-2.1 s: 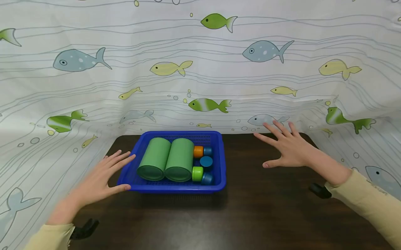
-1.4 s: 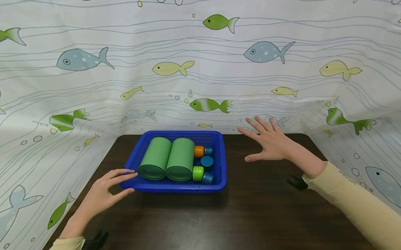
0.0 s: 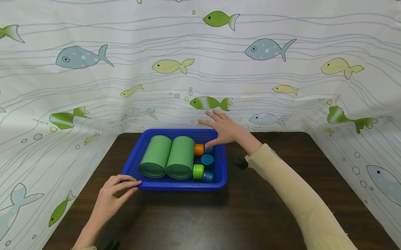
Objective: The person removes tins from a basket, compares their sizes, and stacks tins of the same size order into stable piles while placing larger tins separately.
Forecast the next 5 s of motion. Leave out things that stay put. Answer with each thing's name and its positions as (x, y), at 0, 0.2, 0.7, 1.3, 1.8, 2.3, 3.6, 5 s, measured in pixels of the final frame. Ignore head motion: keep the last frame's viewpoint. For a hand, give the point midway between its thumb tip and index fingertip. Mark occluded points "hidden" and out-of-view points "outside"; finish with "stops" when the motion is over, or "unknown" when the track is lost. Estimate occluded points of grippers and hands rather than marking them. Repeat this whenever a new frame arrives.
small orange tin: (199, 149) (199, 149) (199, 149) (199, 149) (199, 149) (199, 150) (199, 149) (219, 132)
right hand: (199, 133) (196, 133) (191, 136) (191, 143) (193, 146) (194, 150) (194, 149) (215, 132)

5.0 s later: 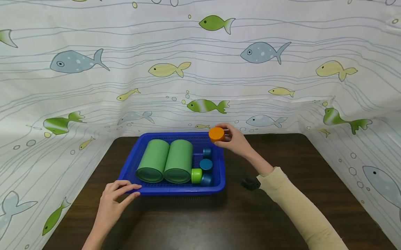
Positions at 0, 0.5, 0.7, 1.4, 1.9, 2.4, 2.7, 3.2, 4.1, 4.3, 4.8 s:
small orange tin: (216, 135) (236, 142) (239, 146) (238, 155) (238, 163) stops
right hand: (212, 135) (232, 142) (236, 145) (236, 155) (235, 163) unknown

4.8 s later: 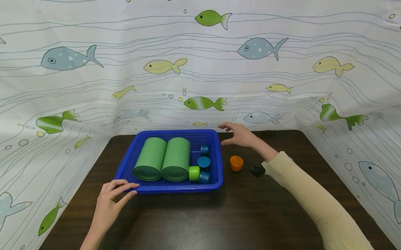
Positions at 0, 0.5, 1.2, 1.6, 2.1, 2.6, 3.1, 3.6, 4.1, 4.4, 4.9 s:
small blue tin: (205, 150) (205, 150) (205, 150) (198, 152) (197, 151) (197, 150) (198, 141) (206, 133) (225, 134) (234, 139) (238, 148)
right hand: (217, 136) (200, 137) (196, 147) (193, 151) (192, 153) (192, 153) (192, 142) (200, 132) (220, 134) (229, 138) (235, 147)

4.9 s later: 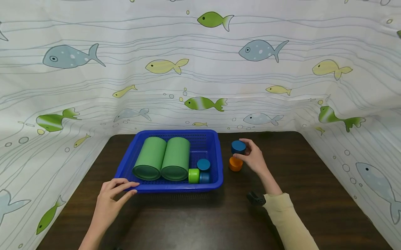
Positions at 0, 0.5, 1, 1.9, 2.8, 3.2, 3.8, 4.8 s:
small blue tin: (238, 148) (237, 154) stops
right hand: (235, 147) (235, 154) (234, 157) (233, 158) (233, 159) (233, 159) (234, 157) (216, 139)

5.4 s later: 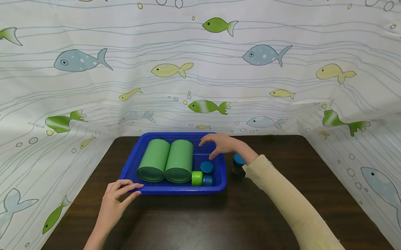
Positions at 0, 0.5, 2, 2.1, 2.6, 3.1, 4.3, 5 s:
small blue tin: (207, 168) (207, 168) (202, 163) (202, 163) (202, 159) (201, 151) (229, 144) (240, 150)
right hand: (201, 153) (197, 164) (195, 167) (196, 167) (196, 164) (197, 154) (224, 145) (236, 151)

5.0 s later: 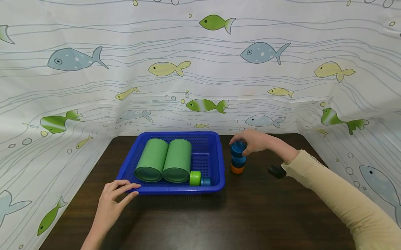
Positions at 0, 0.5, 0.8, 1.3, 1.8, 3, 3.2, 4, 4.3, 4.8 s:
right hand: (234, 150) (236, 153) (235, 154) (236, 154) (236, 155) (236, 154) (236, 154) (234, 153) (228, 150) (205, 154)

